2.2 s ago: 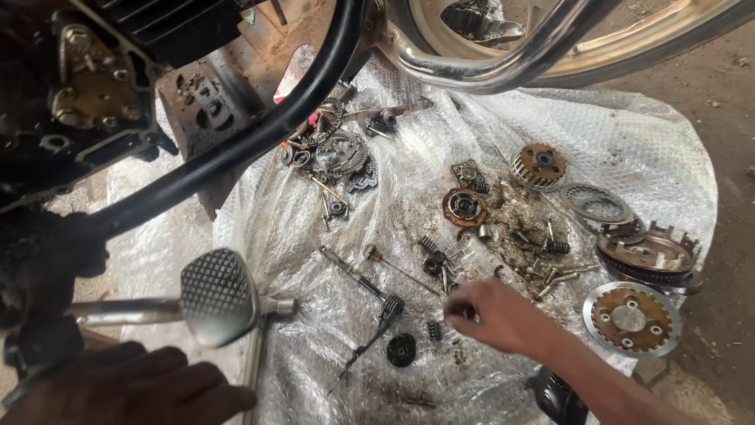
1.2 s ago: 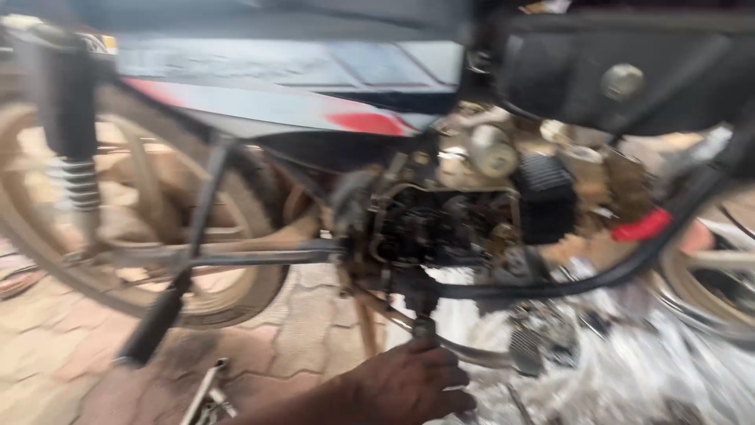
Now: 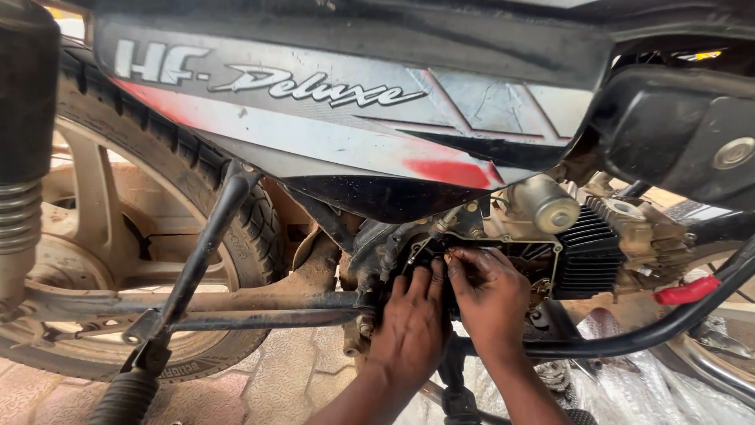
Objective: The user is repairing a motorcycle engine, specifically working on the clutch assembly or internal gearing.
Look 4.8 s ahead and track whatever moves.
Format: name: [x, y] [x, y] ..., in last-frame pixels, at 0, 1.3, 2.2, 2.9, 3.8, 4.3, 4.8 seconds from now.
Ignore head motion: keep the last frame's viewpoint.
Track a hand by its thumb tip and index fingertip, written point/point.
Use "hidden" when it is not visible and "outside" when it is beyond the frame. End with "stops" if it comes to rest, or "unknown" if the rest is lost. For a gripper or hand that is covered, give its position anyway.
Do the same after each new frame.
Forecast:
left hand: [436, 313]/[432, 259] [437, 318]/[427, 255] [439, 315]/[431, 253] [456, 332]/[444, 261] [453, 330]/[442, 271] [459, 329]/[440, 264] [442, 319]/[427, 258]
right hand: [452, 260]/[456, 251] [512, 292]/[512, 275] outside [461, 270]/[476, 254] [441, 256]/[459, 250] [444, 249]/[464, 244] outside

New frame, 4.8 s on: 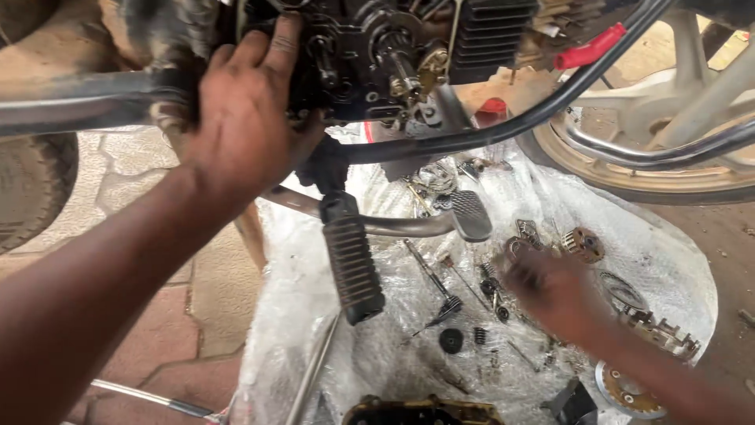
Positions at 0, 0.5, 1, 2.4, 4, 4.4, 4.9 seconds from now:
left hand: [312, 117]/[276, 9] [316, 111]/outside [341, 127]/outside [333, 141]/[295, 32] [307, 109]/outside [323, 104]/outside [328, 96]/outside
right hand: [502, 271]/[500, 263] [480, 390]/[468, 379] [495, 237]/[491, 222] outside [467, 400]/[458, 388] [476, 379]/[469, 370] [480, 278]/[465, 272]

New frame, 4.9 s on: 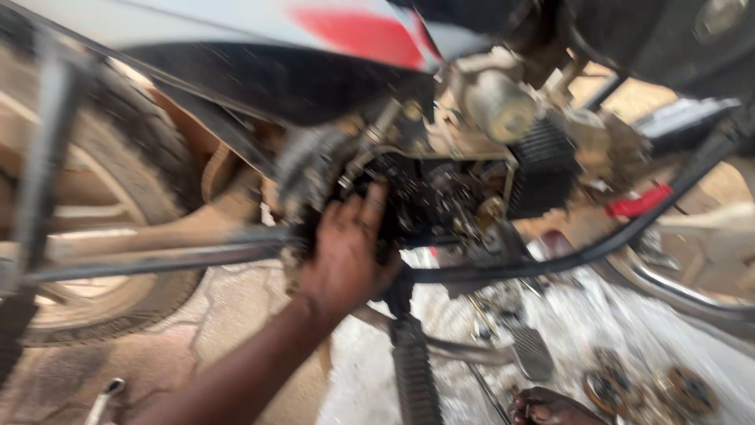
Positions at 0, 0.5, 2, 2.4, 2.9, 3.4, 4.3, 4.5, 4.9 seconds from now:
left hand: [395, 255]/[372, 183] [392, 270]/[373, 194] [395, 263]/[375, 190] [388, 250]/[369, 184] [390, 248]/[371, 181] [394, 262]/[372, 185] [386, 270]/[373, 196] stops

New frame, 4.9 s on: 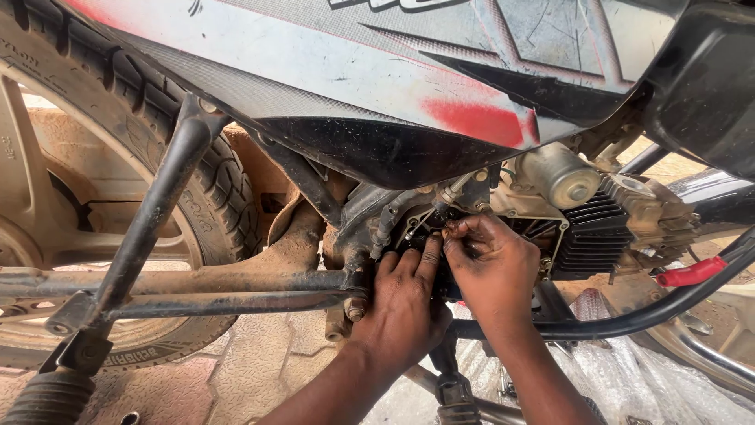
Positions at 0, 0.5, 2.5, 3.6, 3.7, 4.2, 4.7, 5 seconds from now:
left hand: [440, 314]/[429, 236] [439, 313]/[429, 236] [449, 320]/[436, 236] [443, 314]/[430, 250] [442, 317]/[428, 246] [433, 300]/[421, 228] stops
right hand: [451, 237]/[456, 231] [453, 238]/[462, 231] [552, 410]/[546, 397] [426, 226]/[467, 194] [428, 225]/[468, 194] [623, 393]/[638, 374] outside outside

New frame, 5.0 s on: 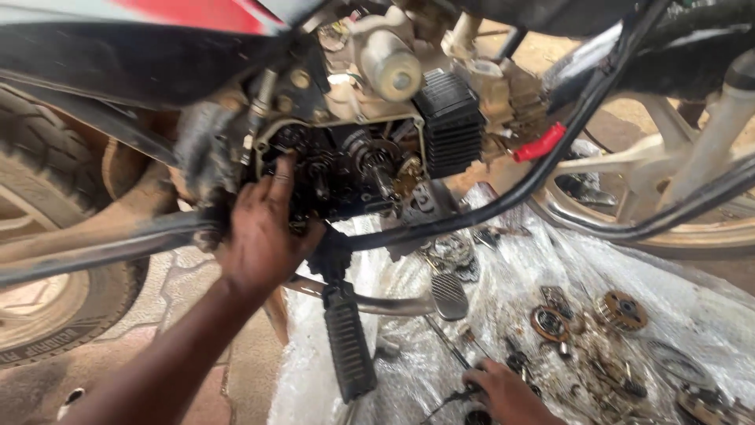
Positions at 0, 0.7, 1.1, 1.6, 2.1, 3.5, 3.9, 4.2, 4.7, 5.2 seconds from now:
black gear shift shaft with lever arm: [464, 371] [442, 318] [415, 253] [389, 238] [376, 250] [361, 209] [370, 215] [368, 205] stops
left hand: [316, 222]/[277, 152] [316, 228]/[286, 152] [308, 228]/[286, 151] [301, 244]/[284, 156] [304, 244]/[287, 158] [314, 227]/[291, 154] [318, 227]/[286, 155] [317, 218]/[282, 146] [321, 211]/[273, 140] [311, 163]/[325, 168]

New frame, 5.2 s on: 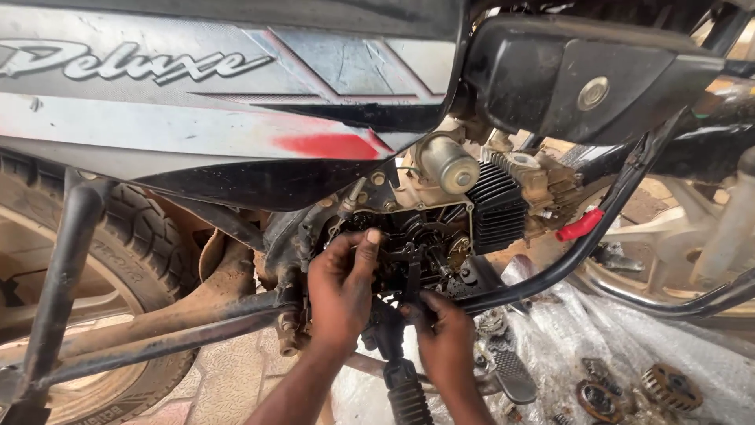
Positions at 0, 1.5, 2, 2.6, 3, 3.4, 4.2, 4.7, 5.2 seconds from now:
black gear shift shaft with lever arm: [413, 274] [409, 268] [419, 264] [408, 269] [408, 276] [398, 287] [397, 279] [400, 273] [402, 268]
left hand: [375, 241]/[383, 243] [387, 287]/[380, 282] [392, 286]/[389, 283] [391, 288]/[386, 285] [393, 295]/[390, 291] [393, 297]/[385, 295] [381, 291]/[383, 284] [383, 289]/[375, 286] [380, 281]/[378, 276]
right hand: [410, 310]/[414, 294] [409, 292]/[412, 280] [408, 293]/[408, 283] [414, 303]/[424, 283] [532, 289]/[525, 292] [480, 284]/[500, 292] [487, 280]/[479, 274] [409, 308]/[435, 283] [411, 291]/[425, 277]

